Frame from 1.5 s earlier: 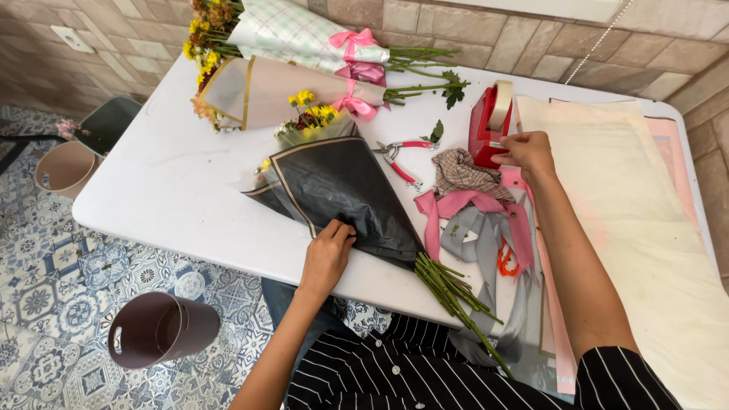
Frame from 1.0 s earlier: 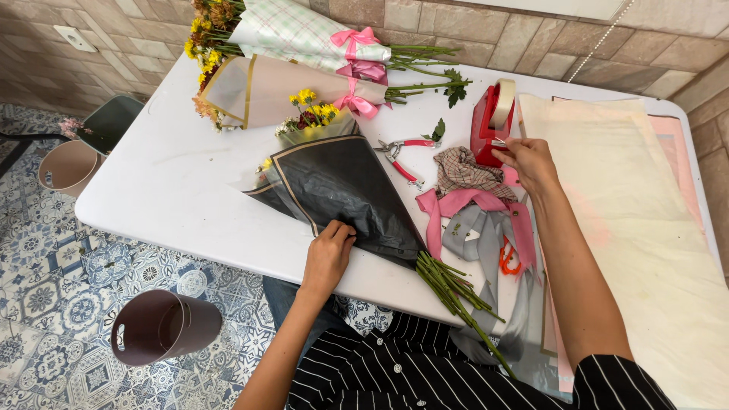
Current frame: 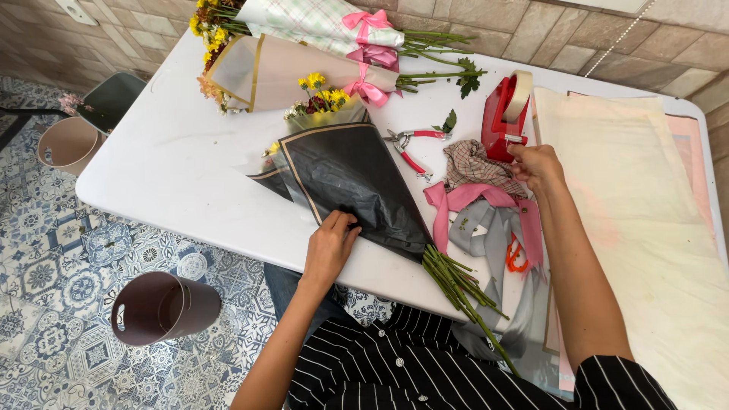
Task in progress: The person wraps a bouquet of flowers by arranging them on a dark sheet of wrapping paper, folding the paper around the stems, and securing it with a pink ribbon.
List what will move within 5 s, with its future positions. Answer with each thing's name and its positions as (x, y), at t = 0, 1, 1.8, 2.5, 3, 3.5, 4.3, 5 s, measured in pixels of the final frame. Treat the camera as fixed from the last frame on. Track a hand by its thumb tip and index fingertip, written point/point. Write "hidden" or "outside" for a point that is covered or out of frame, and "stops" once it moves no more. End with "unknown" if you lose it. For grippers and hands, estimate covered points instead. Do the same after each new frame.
left hand: (356, 229)/(354, 223) (353, 229)/(353, 226) (358, 244)/(356, 231) (356, 233)/(353, 233) (359, 235)/(353, 233) (364, 231)/(355, 232) (363, 233)/(348, 229) (364, 217)/(313, 204)
right hand: (509, 147)/(513, 154) (368, 240)/(369, 237) (364, 237)/(367, 239) (366, 231)/(366, 230) (368, 231)/(364, 231) (370, 223)/(369, 227) (385, 230)/(376, 232) (400, 190)/(423, 167)

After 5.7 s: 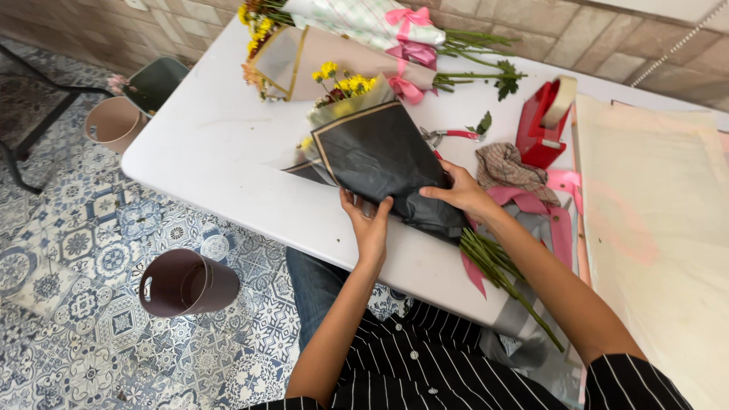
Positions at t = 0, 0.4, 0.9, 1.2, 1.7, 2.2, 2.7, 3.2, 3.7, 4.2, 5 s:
pink ribbon: (519, 198) (519, 198) (538, 190) (549, 179) (529, 152) (534, 141) (486, 178) (507, 180) (523, 171) (513, 192) (522, 208)
left hand: (396, 195)/(342, 186) (433, 197)/(429, 186) (520, 207)/(517, 182) (534, 194)/(530, 172) (536, 126)/(547, 126) (468, 93)/(449, 74) (485, 164)/(469, 108) (471, 189)/(458, 142) (478, 228)/(484, 193) (441, 244)/(431, 241) (443, 242)/(438, 229)
right hand: (417, 192)/(422, 159) (515, 189)/(511, 177) (547, 180)/(546, 175) (566, 166)/(568, 161) (517, 192)/(529, 158) (607, 186)/(599, 174) (532, 161)/(530, 146) (510, 177)/(510, 168) (520, 172)/(525, 171) (464, 206)/(476, 204) (461, 201)/(456, 212)

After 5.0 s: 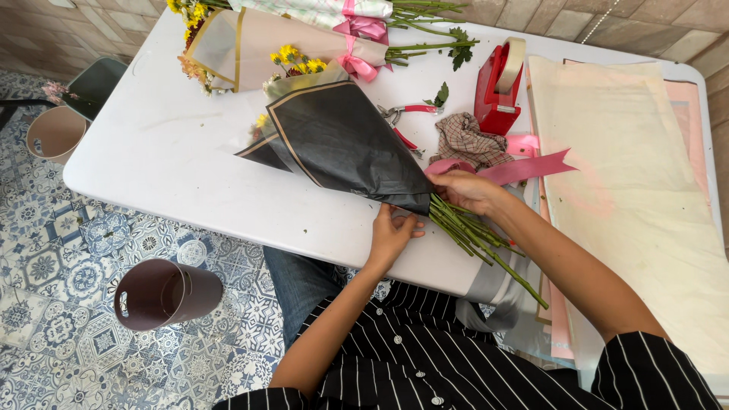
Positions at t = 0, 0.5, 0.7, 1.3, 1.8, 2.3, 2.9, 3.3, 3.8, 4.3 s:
pink ribbon: (484, 174) (482, 176) (483, 175) (480, 173) (437, 169) (434, 175) (393, 179) (400, 172) (408, 162) (413, 162)
left hand: (412, 216)/(406, 204) (409, 220)/(396, 208) (397, 227)/(394, 222) (405, 220)/(396, 221) (377, 218)/(374, 219) (333, 164)/(333, 172) (391, 113)/(385, 67) (411, 102)/(409, 89) (433, 94)/(432, 85) (409, 125)/(399, 131)
right hand: (425, 174)/(422, 186) (421, 177)/(424, 180) (425, 176)/(428, 174) (424, 176)/(437, 164) (442, 154)/(438, 132) (458, 124)/(466, 79) (457, 155)/(475, 99) (432, 156)/(445, 147) (422, 130)/(417, 118) (412, 135)/(411, 113)

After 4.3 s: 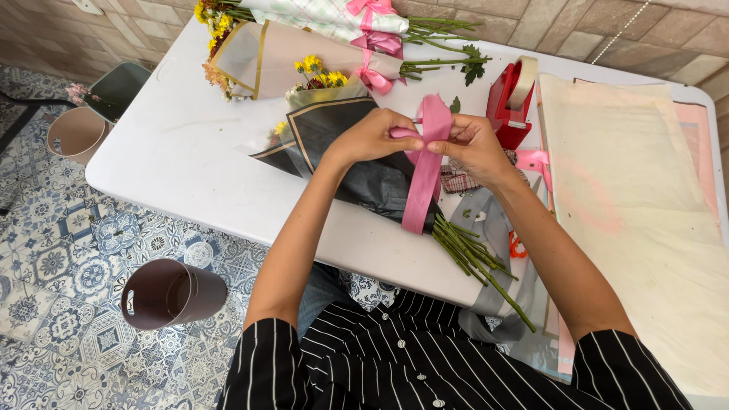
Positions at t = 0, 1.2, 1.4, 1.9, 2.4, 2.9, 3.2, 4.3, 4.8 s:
pink ribbon: (425, 173) (408, 178) (402, 182) (401, 178) (396, 177) (397, 185) (396, 184) (397, 185) (403, 183)
left hand: (422, 136)/(412, 142) (398, 193)/(395, 174) (394, 198)/(387, 170) (394, 184)/(390, 154) (385, 191)/(383, 162) (392, 189)/(389, 159) (388, 189)/(394, 157) (386, 181)/(402, 159) (386, 182)/(385, 173)
right hand: (424, 147)/(424, 125) (414, 141)/(410, 121) (414, 152)/(411, 143) (430, 184)/(427, 172) (422, 167)/(420, 160) (412, 188)/(391, 163) (403, 178)/(392, 156) (410, 194)/(410, 177) (427, 166)/(425, 165)

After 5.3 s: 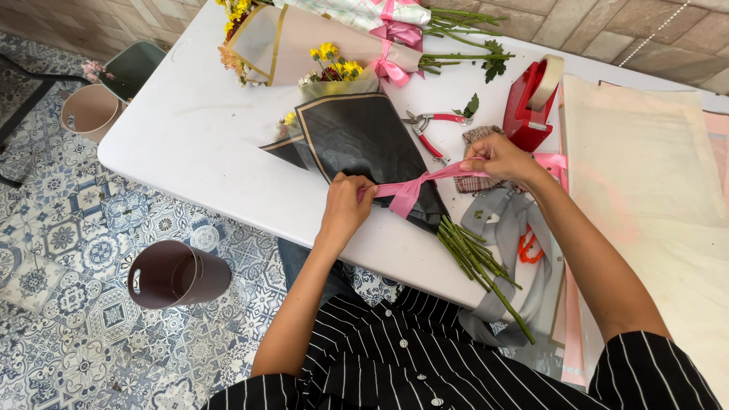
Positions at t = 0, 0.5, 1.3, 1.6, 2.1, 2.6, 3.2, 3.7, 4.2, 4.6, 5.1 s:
left hand: (378, 188)/(375, 193) (384, 194)/(376, 196) (405, 192)/(404, 187) (415, 186)/(417, 174) (412, 179)/(410, 168) (411, 171)/(402, 167) (418, 182)/(408, 185) (418, 183)/(410, 184) (414, 182)/(409, 184) (411, 187)/(410, 185) (400, 189)/(399, 187)
right hand: (458, 170)/(459, 171) (461, 173)/(461, 171) (418, 178)/(414, 169) (421, 172)/(418, 160) (408, 169)/(406, 154) (418, 170)/(418, 166) (426, 159)/(423, 159) (417, 172)/(415, 165) (419, 203)/(421, 192) (419, 205)/(427, 199) (436, 184)/(439, 182)

